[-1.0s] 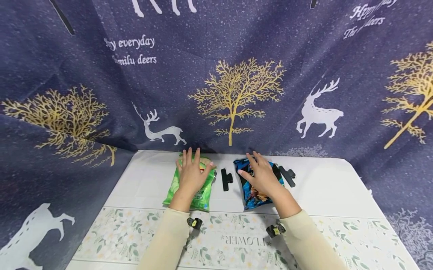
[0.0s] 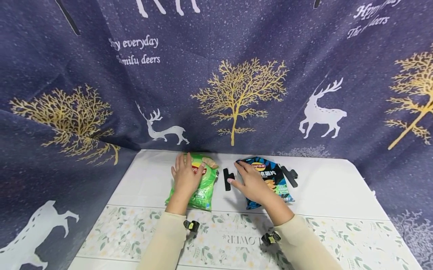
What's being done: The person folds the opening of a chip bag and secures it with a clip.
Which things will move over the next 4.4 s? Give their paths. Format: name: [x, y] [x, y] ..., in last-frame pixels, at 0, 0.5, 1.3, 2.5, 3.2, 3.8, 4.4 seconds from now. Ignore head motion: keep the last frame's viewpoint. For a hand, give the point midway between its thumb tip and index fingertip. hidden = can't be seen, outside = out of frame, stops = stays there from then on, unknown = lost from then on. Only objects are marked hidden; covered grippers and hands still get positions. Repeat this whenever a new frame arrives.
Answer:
green chip bag: [194, 182] [194, 182] [196, 181] [198, 181] [199, 180] [199, 179] [201, 177]
left hand: [194, 159] [191, 162] [187, 166] [184, 167] [182, 166] stops
right hand: [231, 172] [223, 180] [217, 186] [210, 190] [212, 188] [213, 186] [217, 181]

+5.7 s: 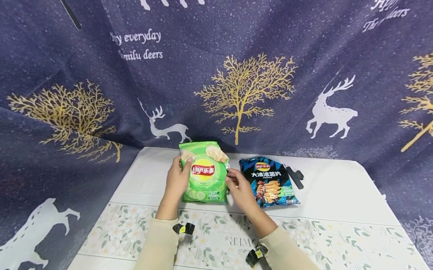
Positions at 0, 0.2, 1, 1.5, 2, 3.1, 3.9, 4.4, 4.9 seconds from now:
left hand: [185, 157] [184, 155] [182, 154] [194, 154] [200, 148] stops

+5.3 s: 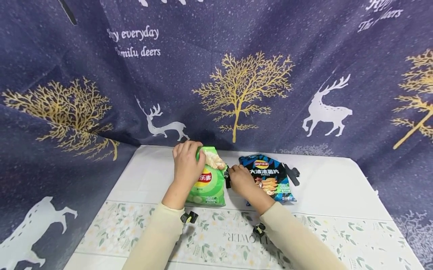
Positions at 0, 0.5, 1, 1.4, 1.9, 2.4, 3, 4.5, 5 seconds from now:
right hand: [229, 176] [229, 178] [227, 179] [225, 178] [225, 177] [225, 177] [224, 175] [218, 179] [219, 180]

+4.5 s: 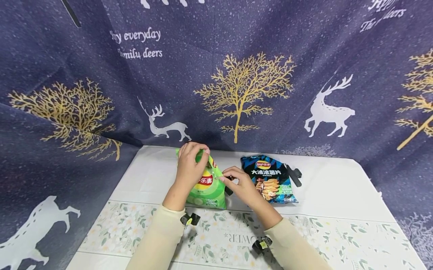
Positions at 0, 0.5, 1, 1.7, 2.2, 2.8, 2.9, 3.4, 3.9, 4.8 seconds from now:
black bag clip: [229, 185] [229, 185] [230, 186] [228, 178] [227, 176] [226, 173] [226, 172] [225, 170] [223, 168] [220, 167]
right hand: [220, 180] [220, 180] [223, 176] [226, 172] [226, 174] [228, 171] [229, 170] [230, 169] [228, 167] [224, 165]

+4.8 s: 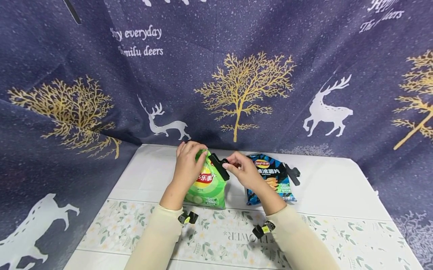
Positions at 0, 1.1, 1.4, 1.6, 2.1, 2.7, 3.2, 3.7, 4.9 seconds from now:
left hand: [206, 150] [206, 151] [206, 150] [206, 151] [206, 150] [196, 144] [186, 147] [183, 150] [183, 152]

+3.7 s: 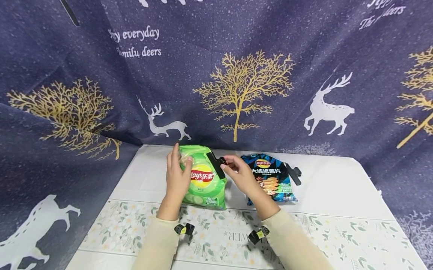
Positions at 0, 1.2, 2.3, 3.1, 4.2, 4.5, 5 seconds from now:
left hand: [182, 150] [183, 152] [184, 157] [188, 160] [191, 165] stops
right hand: [221, 162] [222, 172] [222, 178] [221, 179] [221, 183] stops

